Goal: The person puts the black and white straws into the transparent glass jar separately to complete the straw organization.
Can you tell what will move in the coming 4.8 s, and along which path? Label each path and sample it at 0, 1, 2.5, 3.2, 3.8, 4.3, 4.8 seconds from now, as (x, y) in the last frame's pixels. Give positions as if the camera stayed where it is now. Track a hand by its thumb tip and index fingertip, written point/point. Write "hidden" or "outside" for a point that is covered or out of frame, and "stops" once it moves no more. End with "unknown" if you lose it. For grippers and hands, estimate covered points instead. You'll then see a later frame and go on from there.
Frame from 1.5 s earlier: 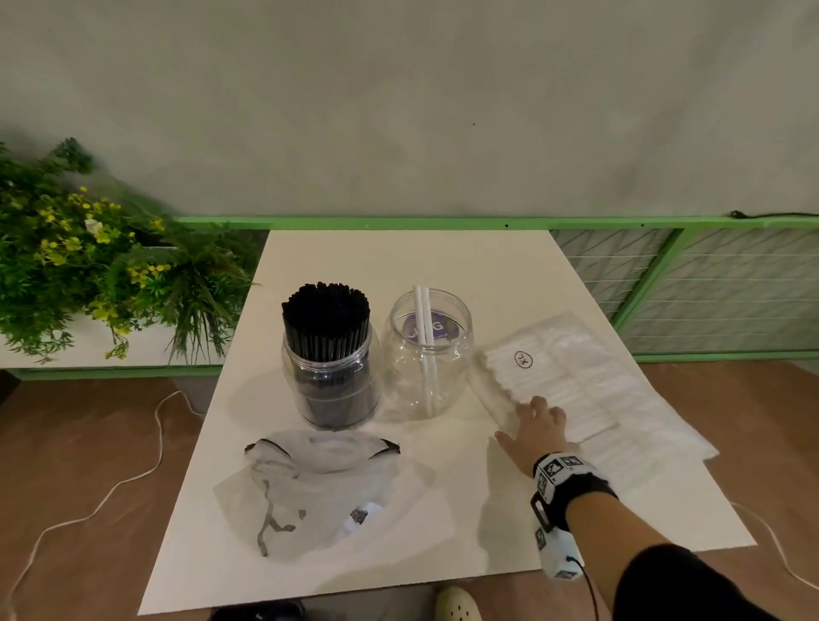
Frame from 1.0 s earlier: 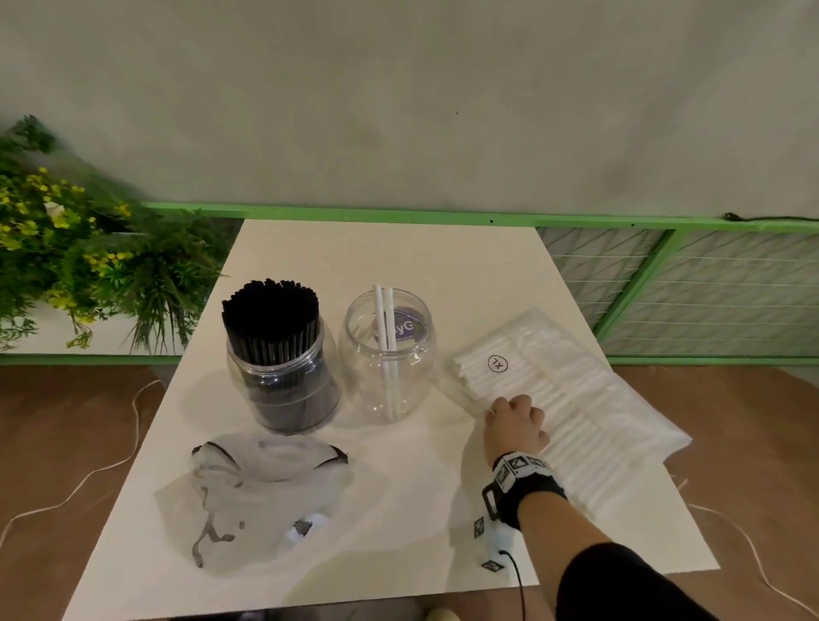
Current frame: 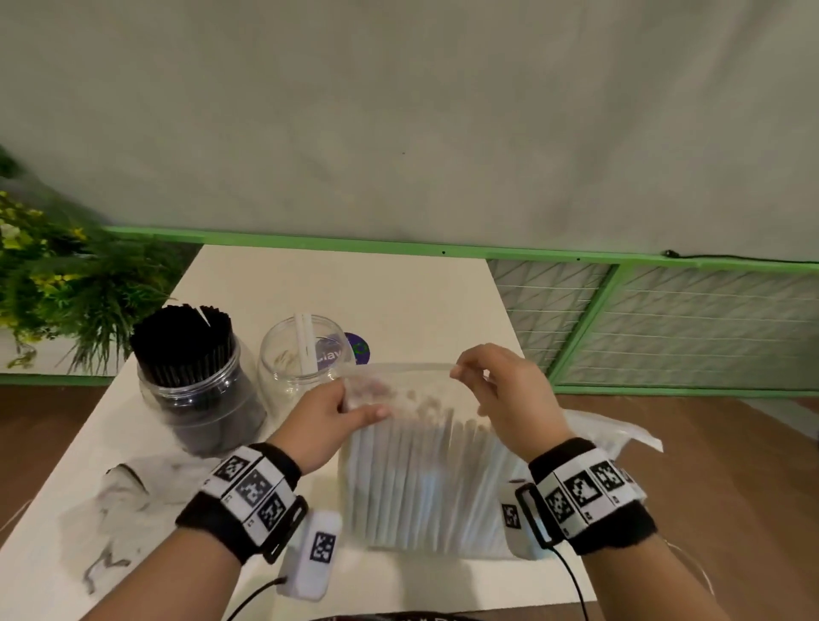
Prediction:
translucent plastic zip bag: (454, 461) (413, 422) (439, 418) (407, 328) (421, 363) (431, 369) (430, 364)
large bundle of white straws: (435, 480) (394, 436) (439, 431) (418, 332) (419, 377) (428, 383) (421, 427)
left hand: (392, 406)/(389, 391) (297, 365)/(302, 368) (419, 390)/(412, 371) (365, 335)/(353, 314) (361, 346)/(357, 327) (334, 327)/(340, 305) (319, 323)/(339, 324)
right hand: (456, 368)/(459, 375) (300, 364)/(300, 362) (548, 308)/(548, 293) (516, 287)/(507, 285) (522, 311)/(509, 302) (543, 299)/(516, 289) (557, 287)/(526, 286)

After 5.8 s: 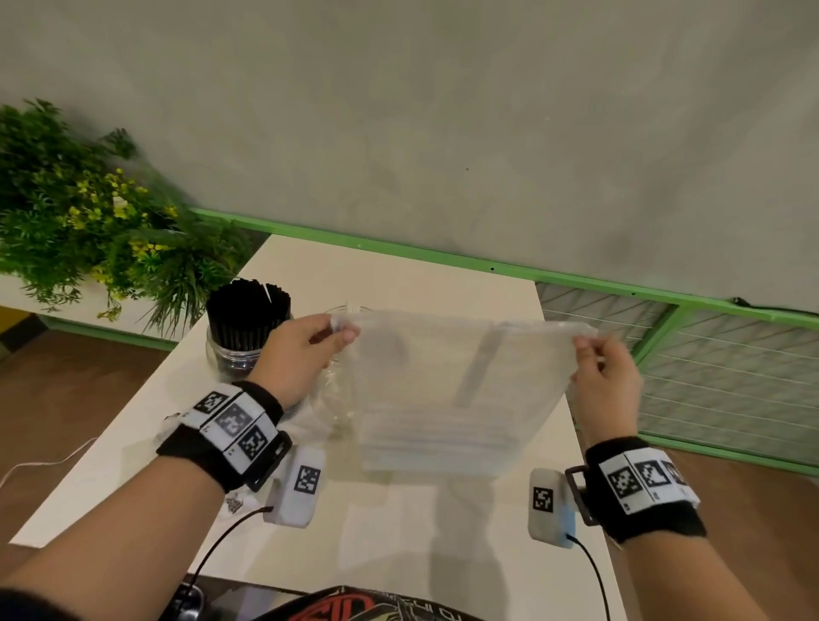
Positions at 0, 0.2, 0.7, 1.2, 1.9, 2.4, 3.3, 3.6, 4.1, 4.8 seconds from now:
translucent plastic zip bag: (450, 391) (455, 388) (411, 420) (417, 403) (329, 306) (214, 367) (199, 399) (223, 398) (200, 401) (206, 400)
large bundle of white straws: (438, 442) (435, 446) (418, 471) (425, 442) (252, 349) (153, 384) (158, 399) (182, 396) (193, 396) (161, 406)
left hand: (352, 328)/(359, 328) (362, 329)/(368, 331) (395, 348)/(399, 349) (382, 357)/(382, 339) (278, 397)/(257, 354) (148, 422)/(135, 393) (77, 373)/(109, 350) (111, 386)/(117, 360) (83, 383)/(81, 326) (175, 382)/(203, 350)
right hand: (584, 331)/(572, 339) (591, 337)/(594, 329) (431, 459)/(447, 357) (456, 414)/(465, 412) (305, 354)/(307, 355) (186, 429)/(197, 425) (195, 437)/(226, 439) (238, 452)/(262, 444) (222, 442)/(227, 443) (321, 334)/(309, 304)

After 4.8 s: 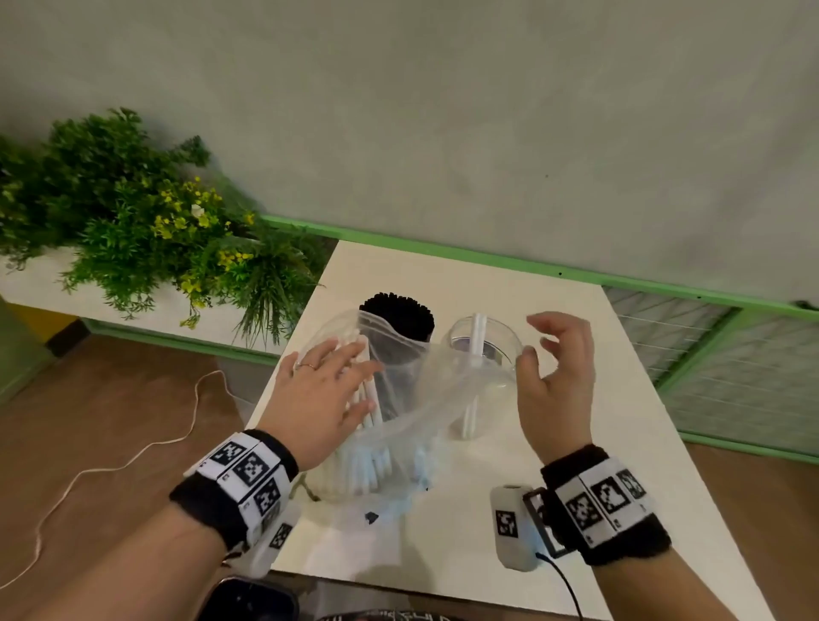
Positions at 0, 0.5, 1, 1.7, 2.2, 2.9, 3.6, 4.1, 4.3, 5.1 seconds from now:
translucent plastic zip bag: (397, 416) (386, 428) (385, 438) (377, 457) (364, 474) (354, 474) (352, 471) (348, 470) (351, 475) (352, 488)
left hand: (372, 400)/(380, 367) (374, 425)/(380, 369) (389, 420)/(353, 334) (380, 417)/(347, 348) (376, 428)/(339, 361) (317, 357)/(319, 378) (304, 401)/(308, 401) (297, 441)/(299, 427) (291, 459)/(301, 444) (292, 463)/(301, 454)
right hand: (530, 353)/(527, 325) (416, 398)/(408, 346) (434, 381)/(406, 385) (408, 374)/(389, 362) (383, 401)/(370, 389) (376, 445)/(384, 401) (406, 447)/(396, 415) (389, 443)/(397, 405) (403, 467)/(394, 420) (397, 468)/(386, 434)

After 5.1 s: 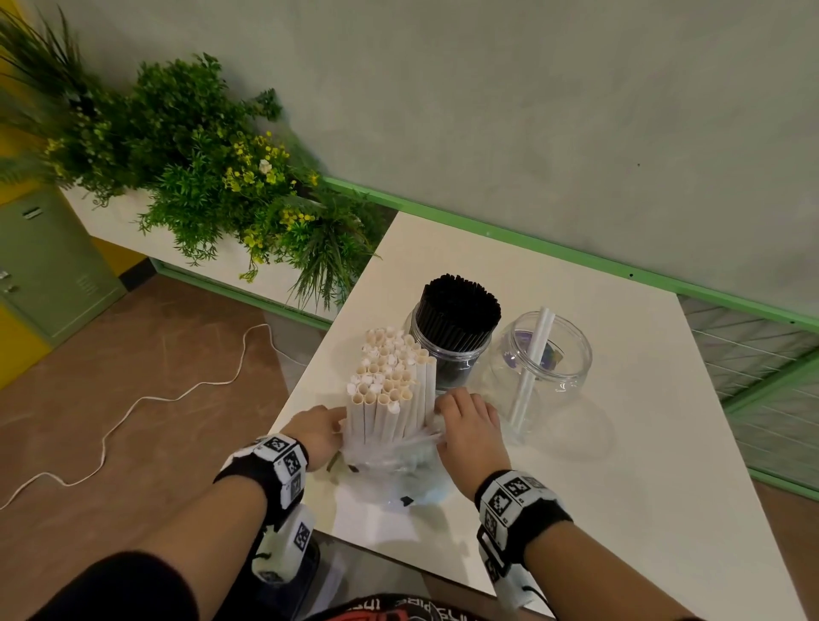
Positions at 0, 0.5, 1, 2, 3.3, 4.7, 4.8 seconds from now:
translucent plastic zip bag: (394, 466) (411, 471) (424, 473) (430, 483) (442, 480) (450, 480) (449, 478)
large bundle of white straws: (389, 403) (411, 414) (410, 422) (420, 434) (432, 436) (449, 424) (449, 423)
left hand: (339, 431)/(347, 423) (448, 411)/(447, 376) (439, 388)/(441, 382) (445, 397)/(444, 393) (453, 403)/(451, 403) (464, 408)/(468, 397) (463, 408)/(468, 397)
right hand: (442, 455)/(435, 419) (437, 452)/(441, 415) (423, 468)/(413, 439) (437, 482)/(437, 452) (447, 496)/(444, 424) (449, 495)/(473, 441) (446, 497)/(472, 443)

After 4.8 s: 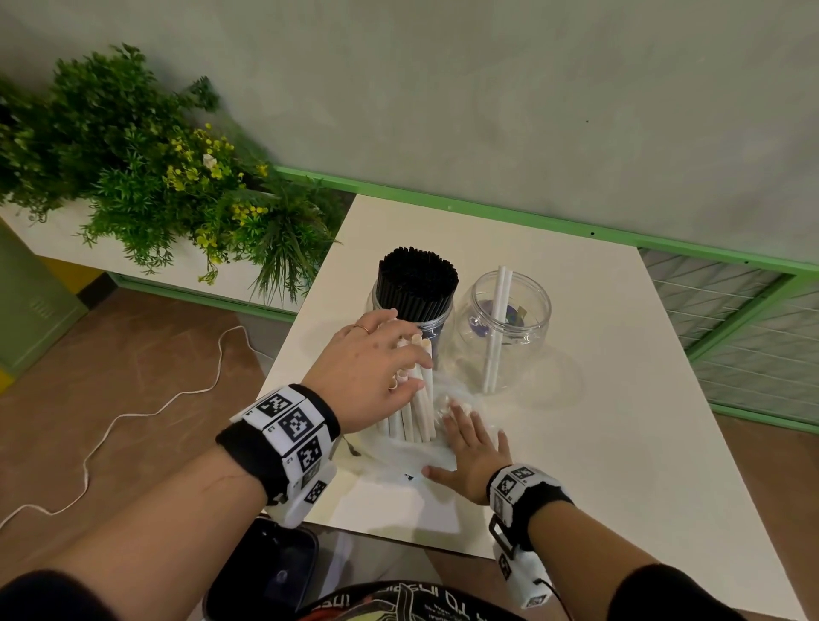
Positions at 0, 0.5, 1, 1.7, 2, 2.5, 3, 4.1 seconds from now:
translucent plastic zip bag: (412, 451) (414, 452) (419, 455) (395, 450) stops
large bundle of white straws: (409, 397) (414, 399) (412, 397) (413, 388) (399, 391) (397, 391) (393, 389) (384, 400)
left hand: (420, 381)/(427, 369) (426, 384)/(431, 374) (424, 386)/(431, 373) (424, 385)/(419, 313) (414, 378)/(415, 321) (409, 371)/(409, 332) (392, 379)/(393, 326) (412, 366)/(407, 354)
right hand: (423, 470)/(446, 415) (451, 450)/(442, 421) (443, 450)/(450, 397) (400, 409)/(407, 349) (390, 393)/(404, 354) (384, 392)/(405, 334) (401, 368)/(416, 335) (404, 382)/(414, 370)

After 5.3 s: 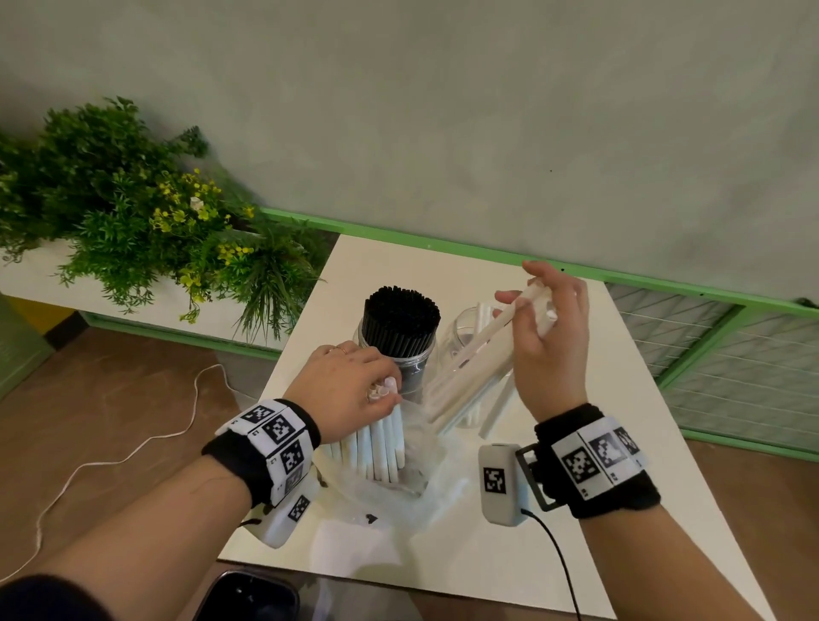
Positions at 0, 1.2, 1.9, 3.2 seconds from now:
right hand: (525, 300)/(524, 264) (498, 300)/(487, 278) (489, 299)/(492, 291) (479, 299)/(490, 299)

